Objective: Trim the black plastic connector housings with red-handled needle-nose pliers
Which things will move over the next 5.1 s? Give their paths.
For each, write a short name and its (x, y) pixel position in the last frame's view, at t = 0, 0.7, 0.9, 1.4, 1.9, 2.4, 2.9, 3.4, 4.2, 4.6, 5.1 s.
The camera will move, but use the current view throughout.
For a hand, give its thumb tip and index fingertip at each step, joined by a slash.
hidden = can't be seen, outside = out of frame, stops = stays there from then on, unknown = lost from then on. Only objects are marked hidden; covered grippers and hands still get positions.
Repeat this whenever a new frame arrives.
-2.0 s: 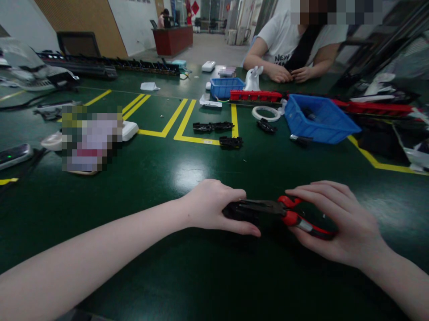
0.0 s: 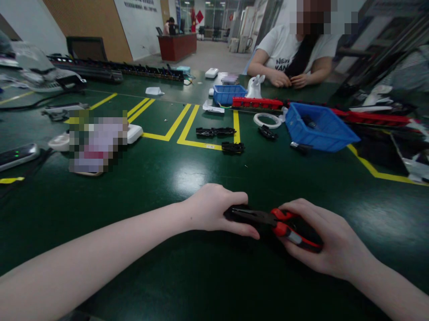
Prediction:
red-handled needle-nose pliers: (280, 224) (279, 223) (279, 225) (281, 227) (281, 225) (287, 232) (287, 233) (287, 227) (287, 227) (291, 226) (286, 225)
black plastic connector housing: (239, 214) (238, 214) (238, 215) (239, 221) (240, 223) (248, 238) (248, 234) (246, 221) stops
left hand: (258, 240)/(239, 213) (258, 239)/(236, 213) (259, 241)/(237, 217) (257, 250)/(232, 219) (258, 252)/(233, 221) (271, 274)/(239, 233) (273, 272)/(242, 231) (271, 250)/(243, 216) (270, 256)/(241, 224) (271, 248)/(248, 217) (273, 254)/(244, 221)
right hand: (284, 232)/(278, 212) (284, 231)/(275, 215) (284, 233)/(277, 213) (288, 229)/(283, 208) (290, 221)/(285, 206) (293, 225)/(286, 209) (293, 229)/(284, 211) (291, 226)/(284, 209) (291, 226)/(284, 209) (293, 226)/(287, 211) (289, 227)/(282, 211)

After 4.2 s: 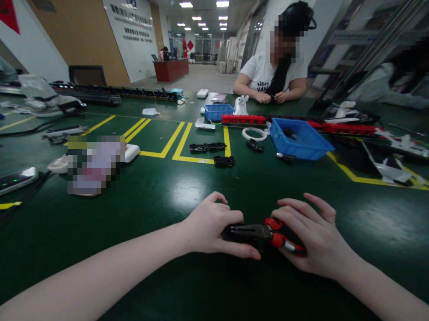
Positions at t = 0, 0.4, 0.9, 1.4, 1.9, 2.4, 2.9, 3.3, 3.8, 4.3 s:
left hand: (259, 263)/(234, 235) (259, 255)/(238, 227) (261, 260)/(235, 231) (258, 257)/(235, 230) (259, 259)/(236, 231) (259, 257)/(236, 231) (258, 255)/(235, 229) (257, 257)/(235, 230) (258, 260)/(234, 232) (259, 265)/(234, 235)

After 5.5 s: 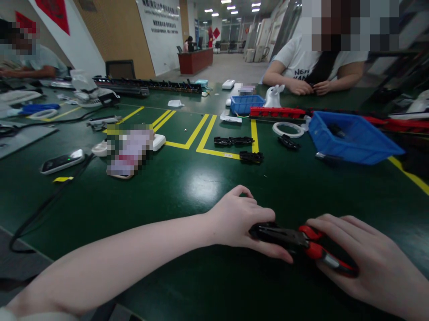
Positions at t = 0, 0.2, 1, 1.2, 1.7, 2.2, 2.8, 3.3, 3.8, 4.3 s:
red-handled needle-nose pliers: (311, 243) (311, 244) (321, 237) (312, 231) (307, 216) (310, 217) (310, 209) (307, 213) (305, 224) (299, 226)
black plastic connector housing: (266, 234) (266, 233) (262, 223) (258, 216) (248, 196) (250, 200) (247, 198) (244, 199) (246, 209) (246, 213)
left hand: (295, 265)/(259, 230) (295, 263)/(259, 233) (290, 255)/(275, 229) (284, 238)/(276, 215) (265, 204)/(255, 193) (259, 216)/(258, 178) (259, 216)/(254, 179) (251, 224)/(254, 174) (255, 227)/(263, 189) (256, 230)/(264, 193)
right hand: (318, 250)/(304, 226) (318, 249)/(303, 226) (311, 244)/(314, 211) (311, 245)/(316, 209) (310, 229)/(309, 204) (328, 240)/(322, 198) (326, 229)/(330, 199) (321, 233)/(329, 204) (319, 242)/(322, 210) (314, 243)/(315, 212)

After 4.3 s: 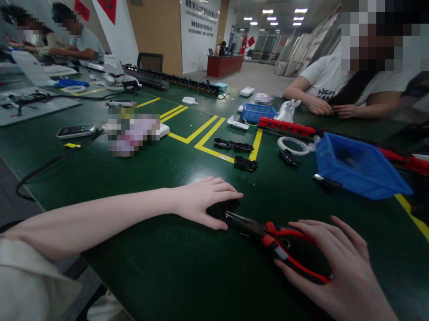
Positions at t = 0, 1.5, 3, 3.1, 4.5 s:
red-handled needle-nose pliers: (270, 236) (274, 247) stops
black plastic connector housing: (221, 210) (223, 216) (225, 219) (225, 218) (222, 217)
left hand: (226, 228)/(245, 197) (225, 244)/(248, 206) (223, 246)/(249, 209) stops
right hand: (281, 256)/(289, 226) (285, 268)/(290, 238) (295, 266)/(295, 238) (297, 267)/(294, 239) (293, 264)/(294, 239)

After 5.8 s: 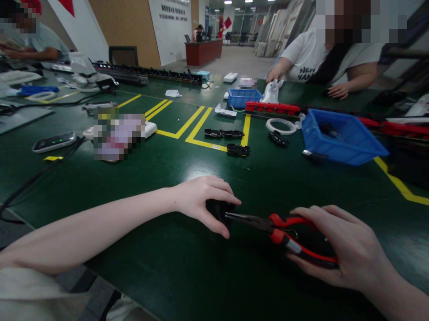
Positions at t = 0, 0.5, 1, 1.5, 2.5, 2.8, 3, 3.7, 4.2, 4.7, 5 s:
red-handled needle-nose pliers: (278, 230) (278, 227) (280, 222) (301, 207) hidden hidden hidden (298, 205) (298, 203) (294, 204) (304, 201)
black plastic connector housing: (221, 210) (223, 207) (226, 200) (239, 188) (256, 188) (250, 185) (250, 187) (249, 178) (247, 181) stops
left hand: (228, 239)/(242, 208) (231, 231)/(252, 196) (234, 224)/(251, 187) (247, 213)/(252, 181) (253, 199)/(257, 179) (248, 193)/(247, 182) (252, 206)/(247, 183) (257, 193)/(250, 178) (257, 199)/(243, 183) (255, 197)/(248, 181) (254, 194)/(249, 178)
right hand: (292, 243)/(288, 213) (291, 242)/(291, 214) (292, 232)/(298, 205) (311, 220)/(325, 193) unknown

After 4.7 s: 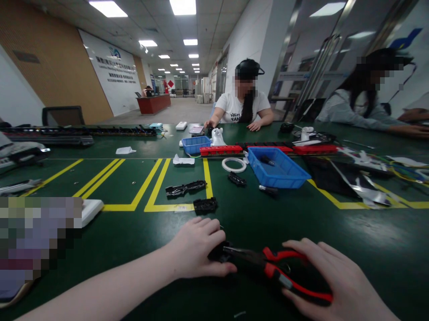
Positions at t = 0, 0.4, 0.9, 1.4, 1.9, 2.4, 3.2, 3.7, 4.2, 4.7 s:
red-handled needle-nose pliers: (271, 263) (277, 258) (269, 263) (278, 267) (274, 249) (270, 261) (268, 265) stops
black plastic connector housing: (220, 252) (220, 251) (216, 250) (216, 250) (218, 253) (212, 254) (211, 257) stops
left hand: (233, 269)/(220, 245) (231, 263)/(220, 240) outside unknown
right hand: (288, 277)/(285, 244) (294, 273)/(292, 239) (306, 278)/(294, 244) (326, 288)/(304, 251) (286, 266)/(286, 233) (284, 276)/(280, 241) (282, 281)/(277, 245) (282, 280)/(277, 249) (283, 279)/(277, 244) (282, 282)/(278, 248)

